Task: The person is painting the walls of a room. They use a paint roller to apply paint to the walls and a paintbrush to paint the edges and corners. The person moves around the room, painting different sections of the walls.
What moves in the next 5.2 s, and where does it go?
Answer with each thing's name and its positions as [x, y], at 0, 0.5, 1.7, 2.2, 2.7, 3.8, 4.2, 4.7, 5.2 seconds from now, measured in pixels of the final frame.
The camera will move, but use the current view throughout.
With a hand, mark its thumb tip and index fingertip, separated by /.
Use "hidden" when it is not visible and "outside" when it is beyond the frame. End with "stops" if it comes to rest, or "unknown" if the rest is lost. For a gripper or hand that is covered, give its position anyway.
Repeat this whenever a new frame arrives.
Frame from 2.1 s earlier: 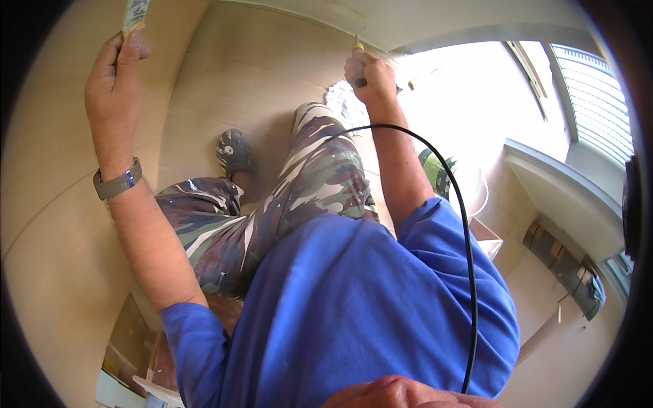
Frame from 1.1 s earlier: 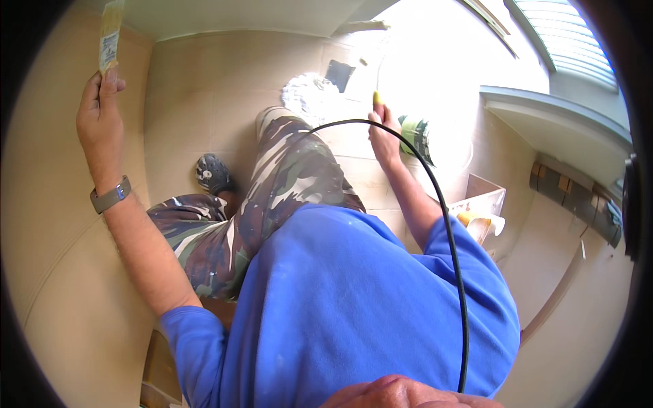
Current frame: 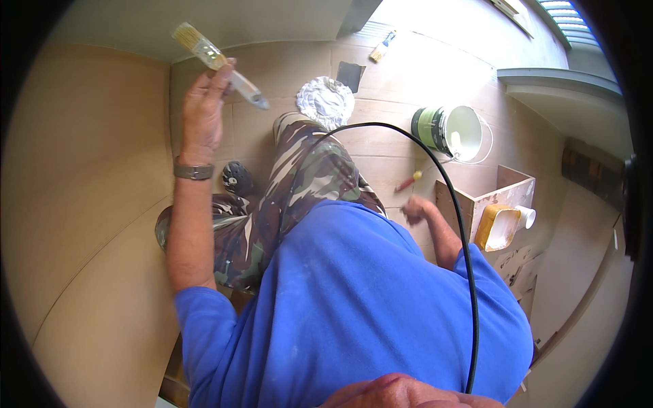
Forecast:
paintbrush with pale paint-covered handle: [218, 64] [357, 69] [453, 136] [485, 124] [339, 62] [327, 57] [356, 64] [338, 58] [266, 65]
left hand: [228, 70]/[235, 61] [367, 78]/[370, 76] [148, 209]/[154, 204] [149, 211]/[150, 206] [166, 230]/[163, 223] [164, 237]/[161, 230] stops
right hand: [400, 206]/[402, 211] [399, 104]/[371, 104] [457, 118]/[459, 119] [506, 139]/[500, 136] [349, 78]/[349, 78] [326, 69]/[330, 66] [358, 83]/[363, 81] [326, 74]/[331, 75] [266, 71]/[269, 69]

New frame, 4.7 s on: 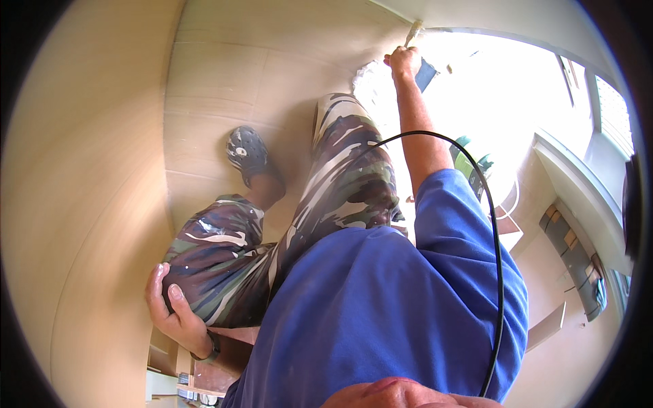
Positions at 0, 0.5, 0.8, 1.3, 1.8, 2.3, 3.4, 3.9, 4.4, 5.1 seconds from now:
paintbrush with pale paint-covered handle: [411, 38] [316, 3] [395, 27] outside [414, 33] [421, 99] [371, 83] [450, 159] [494, 215] [449, 282]
left hand: [171, 288]/[160, 269] [171, 286]/[161, 266] [171, 286]/[162, 266] [173, 287]/[163, 267] [171, 283]/[162, 266] [196, 304]/[176, 283] [227, 184]/[223, 176] [213, 254]/[211, 245] [207, 236]/[212, 233] [191, 285]/[184, 267]
right hand: [389, 48]/[393, 51] [313, 12]/[318, 11] [382, 43]/[385, 43] [296, 13]/[299, 12] [412, 57]/[415, 60] [415, 119]/[413, 119] [380, 122]/[384, 119] [444, 180]/[440, 179] [480, 233]/[473, 237] [434, 289]/[427, 290]

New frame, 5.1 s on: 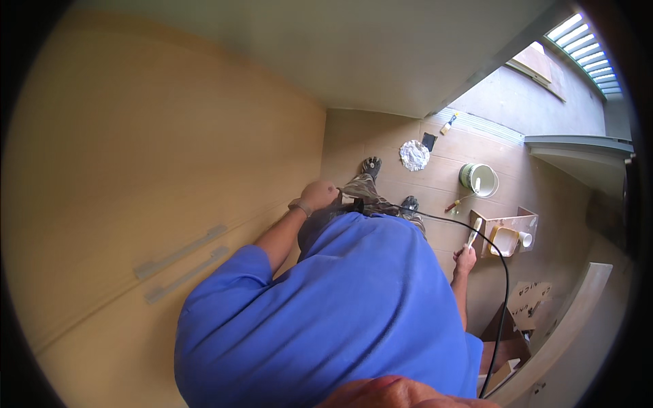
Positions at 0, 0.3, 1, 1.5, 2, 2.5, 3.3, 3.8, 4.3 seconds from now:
paintbrush with pale paint-covered handle: [473, 235] [456, 255] [446, 266] [442, 273] [421, 278] [423, 278] [392, 303] [332, 327] [332, 313]
left hand: [336, 190]/[332, 193] [334, 178]/[328, 178] [365, 163]/[353, 161] [405, 159]/[397, 169] [388, 164]/[382, 169] [397, 169]/[390, 168] [449, 193]/[437, 194] [444, 233]/[439, 230] [452, 263]/[446, 254]
right hand: [466, 243]/[462, 246] [446, 262]/[442, 264] [437, 272]/[432, 272] [428, 278]/[423, 278] [411, 282]/[405, 283] [413, 282]/[406, 279] [381, 302]/[377, 298] [334, 321]/[329, 320] [330, 314]/[323, 316]

